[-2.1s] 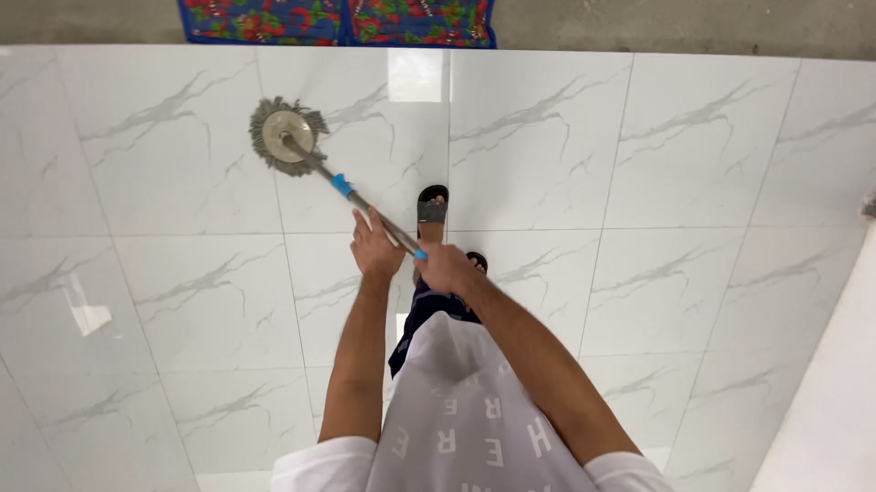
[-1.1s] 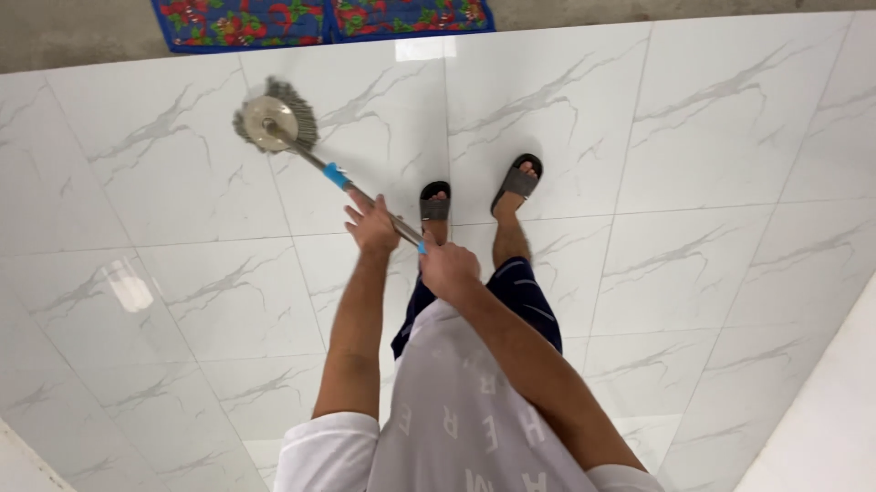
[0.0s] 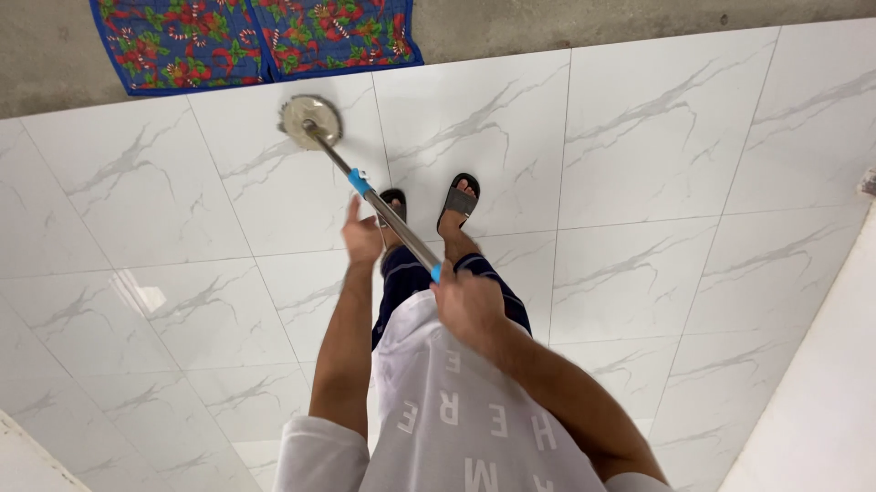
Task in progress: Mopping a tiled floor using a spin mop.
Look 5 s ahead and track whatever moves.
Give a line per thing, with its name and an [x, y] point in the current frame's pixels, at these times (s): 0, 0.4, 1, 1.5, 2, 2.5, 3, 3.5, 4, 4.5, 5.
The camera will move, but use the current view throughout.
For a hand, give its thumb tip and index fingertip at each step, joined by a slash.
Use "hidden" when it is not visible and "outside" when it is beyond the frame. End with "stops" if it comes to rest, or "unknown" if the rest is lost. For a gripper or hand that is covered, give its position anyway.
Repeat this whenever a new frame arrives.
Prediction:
spin mop with metal and blue handle: [359, 180] [410, 198] [437, 202] [388, 201] [314, 156] [410, 171] [554, 183] [357, 169] [580, 170] [422, 178] [558, 199]
left hand: [379, 216]/[355, 194] [420, 185]/[422, 198] [429, 157]/[450, 181] [399, 167]/[411, 175] [371, 196]/[340, 169] [472, 201]/[470, 188] [612, 255]/[597, 243] [425, 218]/[419, 196] [635, 244]/[620, 228] [478, 234]/[478, 220] [618, 264]/[603, 249]
right hand: [432, 290]/[448, 265] [463, 361]/[451, 326] [518, 349]/[507, 335] [522, 357]/[510, 318] [409, 229]/[416, 202] [510, 268]/[519, 248] [636, 337]/[660, 322] [448, 258]/[456, 242] [664, 325]/[686, 318] [528, 279]/[534, 263] [640, 351]/[666, 337]

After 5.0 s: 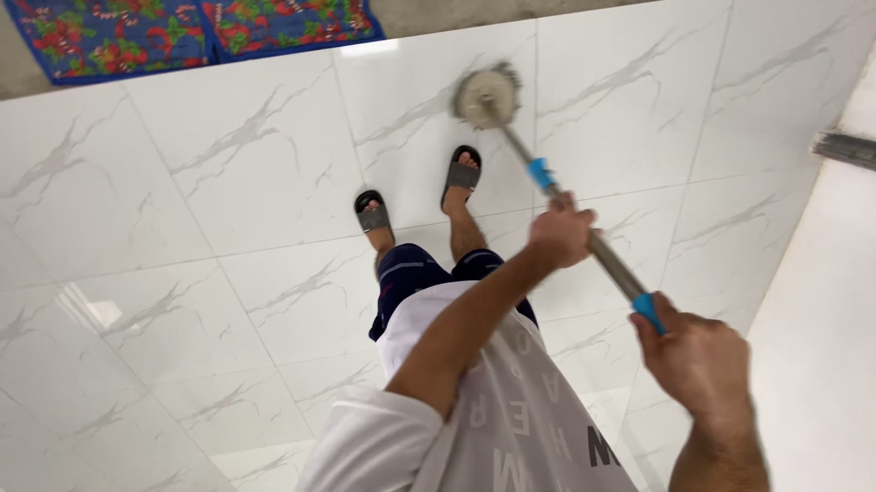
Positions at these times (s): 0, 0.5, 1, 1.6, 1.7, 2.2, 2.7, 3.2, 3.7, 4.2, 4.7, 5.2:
spin mop with metal and blue handle: [541, 174] [267, 217] [525, 203] [294, 227] [361, 220] [552, 213] [443, 235] [516, 248] [312, 269] [475, 270] [309, 280] [576, 272]
left hand: [602, 235]/[586, 222] [338, 231]/[318, 226] [590, 262]/[578, 250] [364, 248]/[339, 235] [422, 246]/[411, 229] [613, 269]/[599, 248] [500, 267]/[484, 254] [575, 303]/[565, 283] [377, 285]/[363, 275] [536, 317]/[522, 299] [364, 291]/[345, 279] [628, 316]/[613, 299]
right hand: [632, 317]/[656, 301] [368, 281]/[383, 271] [599, 352]/[631, 348] [397, 293]/[403, 275] [469, 295]/[476, 293] [655, 354]/[677, 338] [560, 329]/[570, 307] [609, 390]/[630, 373] [402, 340]/[415, 339] [543, 411]/[568, 396] [395, 345]/[407, 336] [653, 418]/[679, 404]

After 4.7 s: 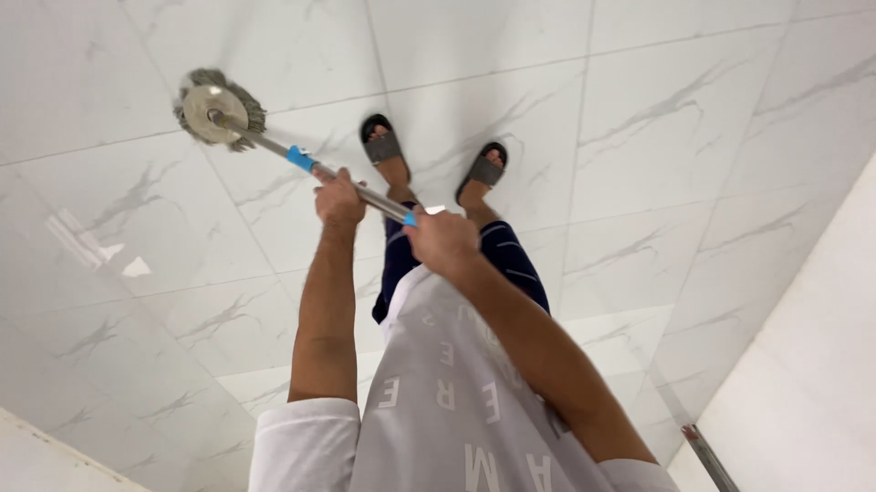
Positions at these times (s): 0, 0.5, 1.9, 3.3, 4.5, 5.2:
spin mop with metal and blue handle: [301, 159] [635, 127] [333, 204] [436, 208] [630, 226] [313, 257]
left hand: [368, 185]/[346, 173] [694, 189]/[673, 172] [398, 231]/[381, 221] [497, 233]/[490, 229] [698, 293]/[673, 274] [389, 255]/[375, 247]
right hand: [406, 229]/[420, 222] [738, 289]/[773, 273] [428, 286]/[439, 270] [550, 302]/[549, 289] [713, 363]/[738, 355] [407, 305]/[417, 293]

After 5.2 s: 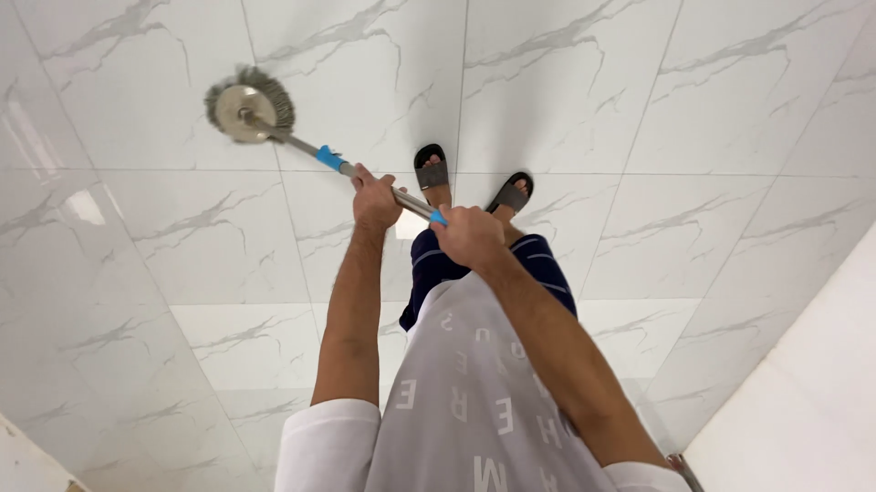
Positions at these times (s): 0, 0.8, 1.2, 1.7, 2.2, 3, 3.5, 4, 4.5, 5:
spin mop with metal and blue handle: [330, 159] [424, 178] [419, 172] [670, 214] [444, 204] [470, 219] [485, 236] [418, 241] [532, 259] [469, 253]
left hand: [411, 186]/[394, 178] [486, 240]/[475, 230] [475, 217]/[460, 204] [709, 291]/[689, 276] [483, 232]/[469, 214] [519, 273]/[512, 257] [549, 281]/[532, 265] [478, 277]/[465, 269] [587, 319]/[573, 304] [507, 311]/[505, 289]
right hand: [437, 223]/[448, 215] [513, 286]/[522, 268] [525, 265]/[528, 268] [726, 362]/[744, 347] [540, 285]/[543, 282] [559, 331]/[566, 309] [586, 358]/[604, 344] [504, 341]/[512, 322] [599, 395]/[615, 390] [537, 376]/[548, 357]

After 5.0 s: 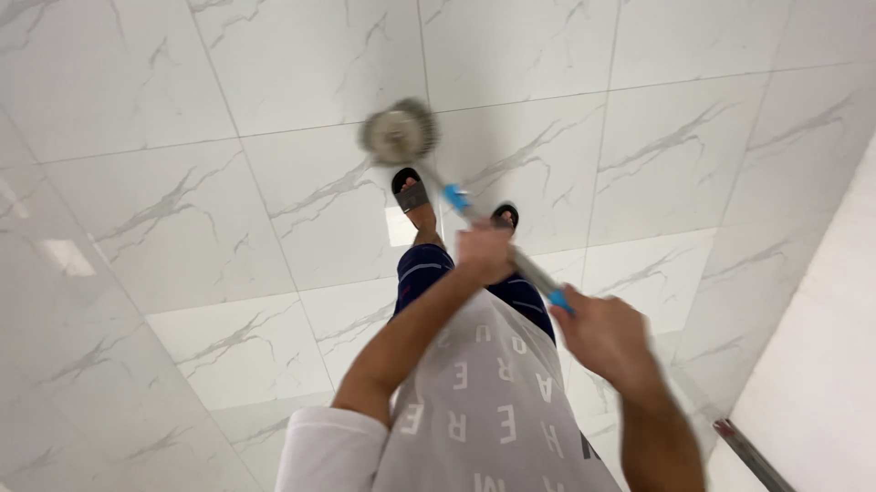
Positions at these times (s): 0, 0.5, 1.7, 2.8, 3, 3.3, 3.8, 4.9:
spin mop with metal and blue handle: [457, 198] [369, 206] [566, 225] [468, 242] [566, 244] [438, 254] [450, 246] [539, 260]
left hand: [510, 261]/[504, 239] [429, 242]/[411, 224] [635, 274]/[610, 266] [541, 278]/[532, 266] [626, 296]/[609, 285] [502, 300]/[497, 286] [510, 282]/[501, 269] [603, 296]/[578, 288]
right hand: [553, 308]/[561, 289] [474, 264]/[481, 261] [693, 339]/[704, 329] [586, 342]/[601, 329] [650, 369]/[675, 368] [537, 348]/[549, 330] [557, 321]/[562, 312] [662, 361]/[670, 344]

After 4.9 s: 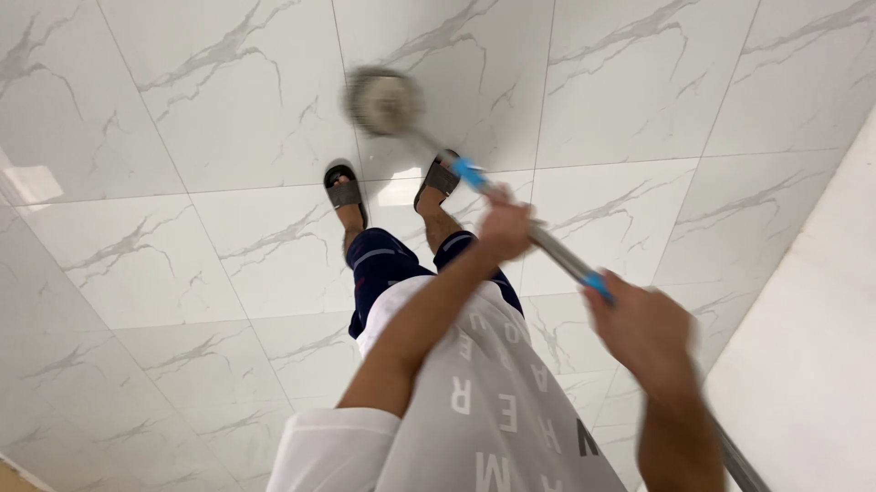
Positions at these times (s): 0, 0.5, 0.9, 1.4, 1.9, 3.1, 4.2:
spin mop with metal and blue handle: [468, 174] [501, 187] [232, 194] [478, 213] [253, 204] [354, 213] [256, 229]
left hand: [546, 228]/[522, 219] [557, 261]/[553, 239] [313, 217]/[296, 210] [538, 274]/[529, 258] [327, 227]/[309, 216] [410, 237]/[401, 228] [330, 254]/[319, 244]
right hand: [585, 291]/[602, 275] [582, 335]/[607, 323] [320, 261]/[337, 256] [532, 359]/[566, 349] [337, 270]/[354, 264] [448, 289]/[462, 285] [344, 298]/[361, 292]

